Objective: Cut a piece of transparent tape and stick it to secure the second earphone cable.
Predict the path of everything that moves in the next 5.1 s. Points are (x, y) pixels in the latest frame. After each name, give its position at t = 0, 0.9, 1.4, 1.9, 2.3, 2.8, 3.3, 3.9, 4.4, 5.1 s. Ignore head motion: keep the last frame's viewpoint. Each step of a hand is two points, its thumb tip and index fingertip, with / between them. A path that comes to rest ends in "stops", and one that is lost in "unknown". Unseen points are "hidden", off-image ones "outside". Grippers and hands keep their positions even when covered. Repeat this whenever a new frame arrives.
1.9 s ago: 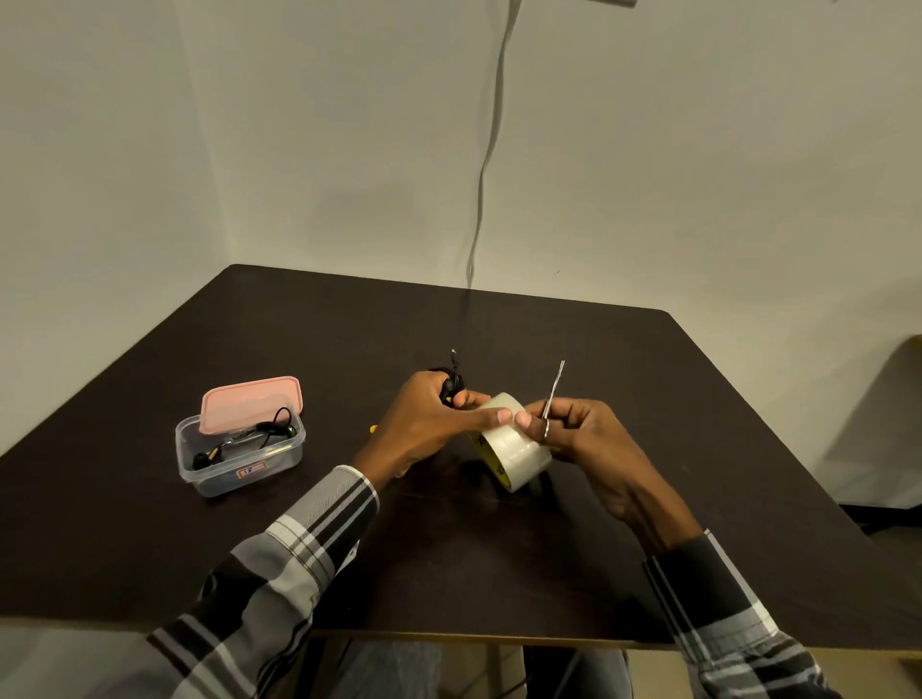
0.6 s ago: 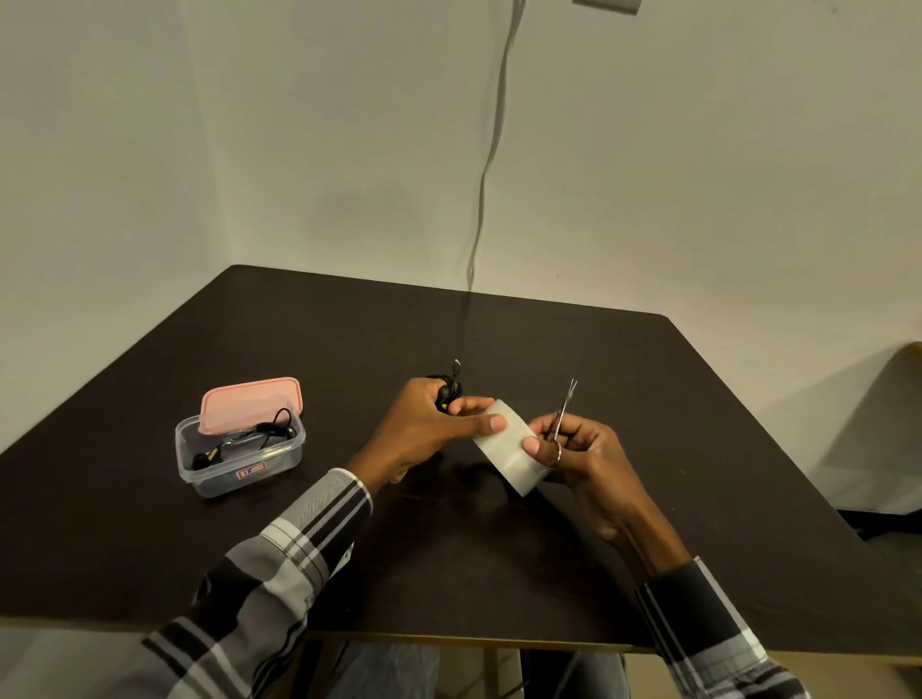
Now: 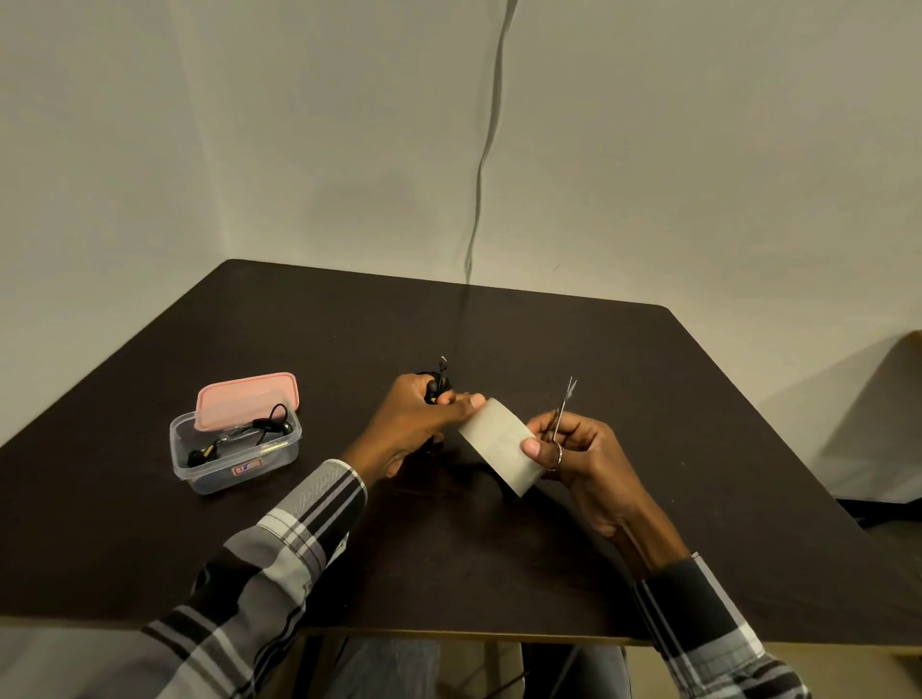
roll of transparent tape: (503, 447) (503, 439) (501, 439) (494, 433) (484, 435) (479, 433) (487, 413) (476, 433) (473, 425) (474, 424)
small metal scissors: (560, 415) (540, 414) (534, 412) (517, 407) (504, 407) (492, 406) (494, 401) (491, 403) stops
coiled black cable with yellow tie: (436, 385) (447, 382) (454, 387) (450, 368) (447, 369) (441, 373) (453, 395) (437, 366) (436, 368) (435, 373)
left hand: (484, 396)/(448, 406) (491, 398)/(461, 409) (503, 403)/(465, 425) (497, 388)/(479, 394) (464, 391)/(450, 404) (453, 394)/(449, 410) (468, 415)/(447, 435) (479, 386)/(459, 392) (472, 386)/(455, 396) (470, 384)/(449, 399)
right hand: (525, 448)/(523, 440) (508, 445)/(508, 439) (499, 435)/(502, 432) (485, 426)/(481, 416) (473, 428)/(472, 425) (465, 427)/(463, 422) (471, 412)/(482, 436) (458, 423)/(470, 433) (458, 424)/(472, 440) (457, 423)/(472, 441)

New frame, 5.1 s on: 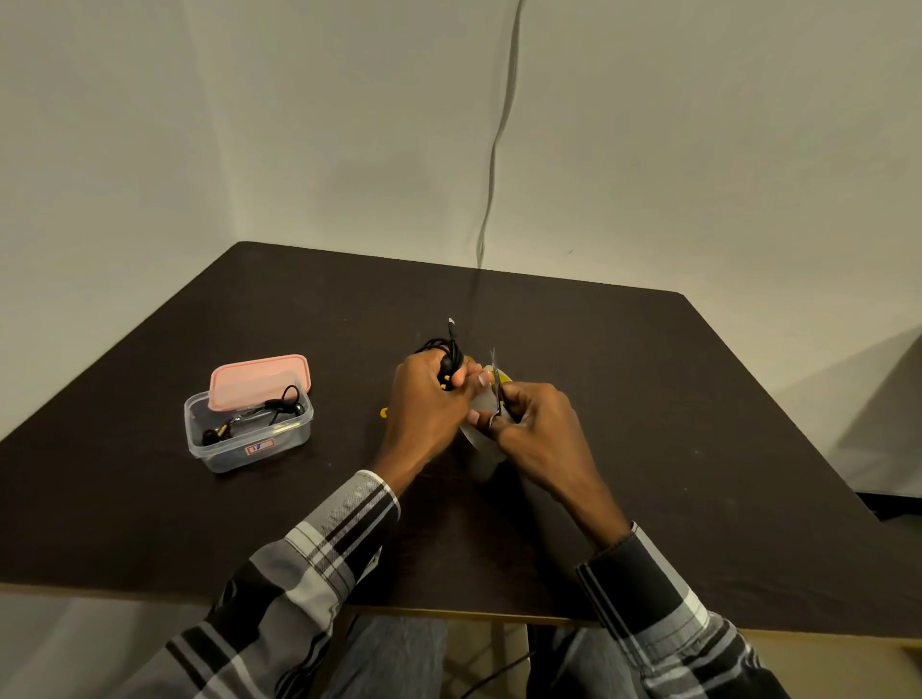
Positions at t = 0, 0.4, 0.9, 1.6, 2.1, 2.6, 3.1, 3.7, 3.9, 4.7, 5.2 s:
left hand: (483, 370)/(462, 385) (486, 371)/(464, 396) (490, 375)/(475, 381) (462, 411)/(461, 403) (466, 373)/(457, 388) (463, 403)/(465, 396) (472, 380)/(471, 377) (477, 380)/(466, 381) (474, 380)/(460, 378) (475, 394)/(460, 399) (478, 380)/(462, 378)
right hand: (470, 410)/(484, 428) (474, 401)/(486, 418) (471, 406)/(483, 418) (473, 414)/(486, 426) (462, 411)/(473, 416) (470, 409)/(484, 426) (470, 408)/(480, 415) (466, 409)/(475, 414) (465, 411)/(471, 412) (464, 409)/(470, 410) (477, 410)/(482, 410)

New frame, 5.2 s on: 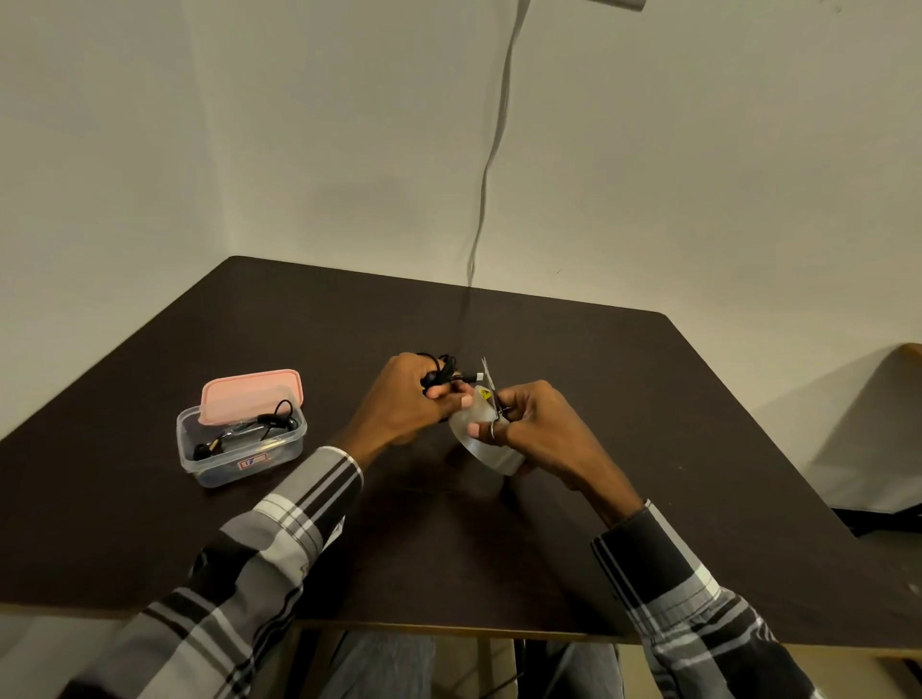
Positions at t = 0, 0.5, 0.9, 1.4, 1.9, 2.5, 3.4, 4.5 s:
coiled black cable with yellow tie: (442, 373) (455, 384) (455, 381) (456, 382) (452, 382) (427, 372) (455, 390) (433, 370)
left hand: (469, 395)/(453, 393) (478, 400)/(454, 416) (462, 406)/(462, 410) (460, 404)/(463, 408) (457, 407)/(460, 411) (460, 396)/(446, 394) (464, 420)/(456, 420) (466, 391)/(450, 393)

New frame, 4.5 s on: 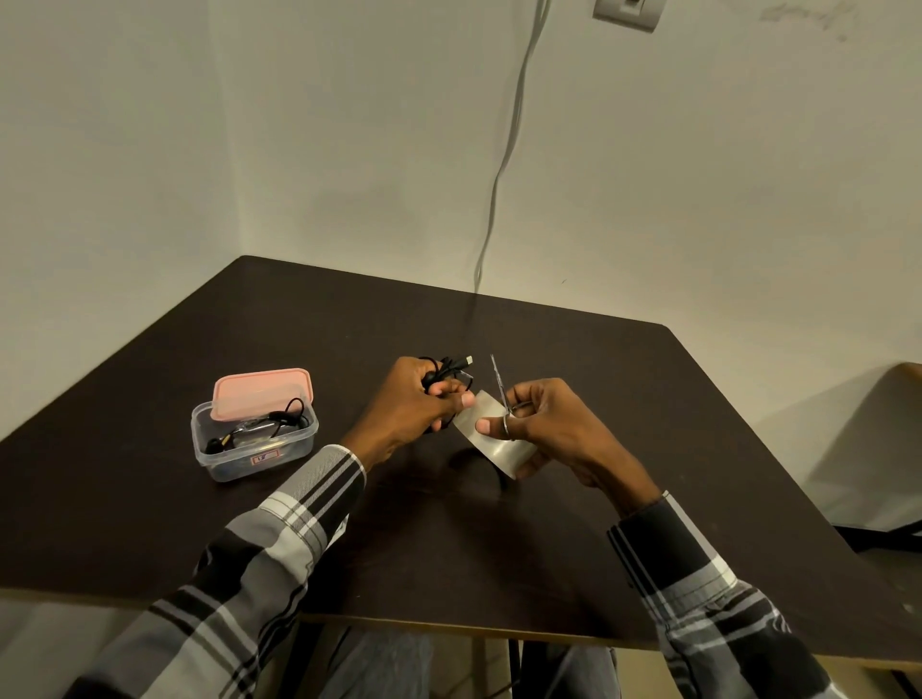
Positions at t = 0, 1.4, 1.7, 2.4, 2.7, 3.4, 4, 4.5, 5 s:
roll of transparent tape: (496, 437) (508, 446) (495, 457) (502, 455) (503, 459) (495, 447) (491, 432) (493, 434) (482, 432)
small metal scissors: (501, 393) (523, 394) (529, 397) (527, 399) (523, 399) (561, 394) (537, 383) (538, 375) (543, 383)
coiled black cable with yellow tie: (441, 375) (437, 349) (452, 326) (460, 324) (480, 314) (509, 316) (510, 317) (496, 298) (501, 313)
left hand: (473, 396)/(457, 398) (453, 376)/(430, 351) (470, 350)/(448, 326) (463, 353)/(451, 319) (477, 347)/(467, 309) (509, 354)/(485, 323) (510, 357)/(491, 339) (503, 338)/(472, 313) (502, 348)/(479, 333)
right hand: (479, 423)/(489, 424) (497, 416)/(516, 434) (495, 409)/(515, 416) (493, 430)/(521, 402) (486, 421)/(523, 399) (543, 436)/(578, 422) (530, 425)/(534, 407) (529, 417)/(544, 406) (535, 416)/(553, 406)

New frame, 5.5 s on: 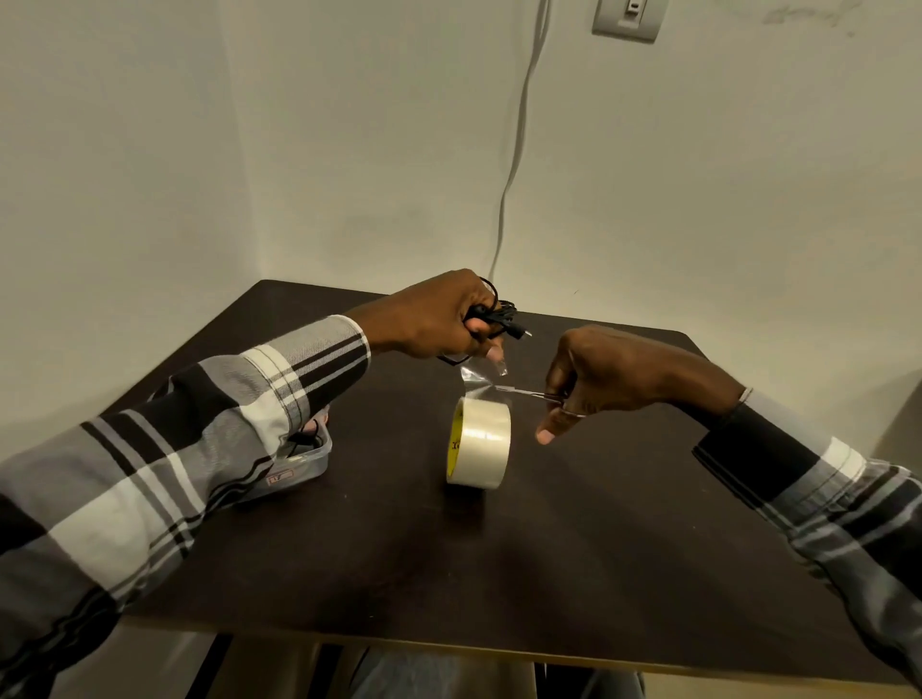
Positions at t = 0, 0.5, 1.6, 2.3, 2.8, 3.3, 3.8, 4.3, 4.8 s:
roll of transparent tape: (478, 442) (476, 447) (455, 429) (476, 405) (544, 399) stops
small metal scissors: (536, 395) (527, 390) (511, 382) (514, 414) (507, 463) (510, 452) (513, 441) (550, 443) (547, 452)
coiled black cable with yellow tie: (490, 317) (487, 319) (409, 369) (430, 354) (429, 362) (471, 404) (464, 411) (434, 412) (442, 410)
piece of transparent tape: hidden hidden hidden hidden (449, 375) (504, 415) (484, 423) (479, 406) (494, 394)
left hand: (497, 354)/(469, 344) (496, 357)/(472, 348) (464, 403)/(421, 398) (466, 376)/(437, 374) (457, 382)/(437, 378) (528, 443)/(476, 425) (505, 439)/(469, 430) (464, 408)/(433, 409) (464, 401)/(432, 399)
right hand: (532, 437)/(549, 424) (516, 430)/(555, 419) (494, 419)/(522, 412) (477, 452)/(515, 433) (491, 497)/(504, 457) (505, 439)/(526, 438) (511, 447)/(517, 437) (544, 451)/(550, 447) (550, 443)/(554, 435)

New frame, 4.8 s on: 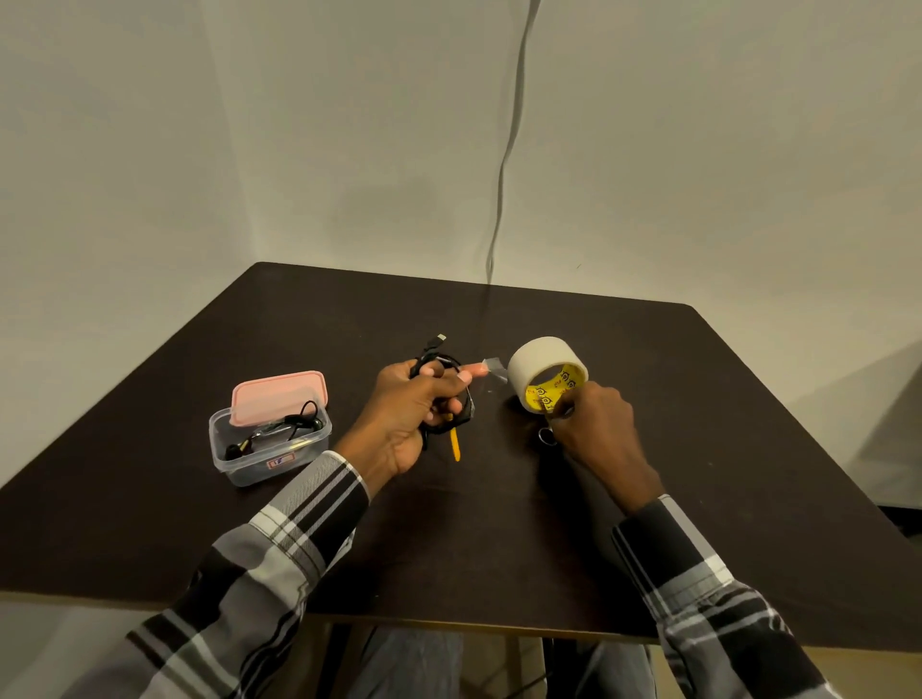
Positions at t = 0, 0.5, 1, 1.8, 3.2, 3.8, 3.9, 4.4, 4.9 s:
coiled black cable with yellow tie: (441, 388) (447, 380) (425, 372) (469, 401) (466, 400) (473, 392) (474, 394) (473, 403) (479, 416)
piece of transparent tape: (494, 370) (501, 354) (493, 364) (429, 292) (498, 324) (512, 329) (489, 340) (481, 347) (495, 364)
left hand: (464, 378)/(429, 376) (470, 366)/(431, 366) (447, 353)/(419, 363) (463, 411)/(476, 385) (463, 348)/(457, 393) (467, 339)/(455, 381) (470, 339)/(459, 385) (470, 345)/(467, 389) (498, 362)/(498, 403)
right hand: (554, 419)/(557, 411) (517, 357)/(517, 349) (504, 379)/(518, 350) (465, 395)/(463, 263) (489, 382)/(514, 288) (534, 341)/(546, 279) (505, 356)/(525, 288) (485, 368)/(526, 294) (488, 387)/(523, 291)

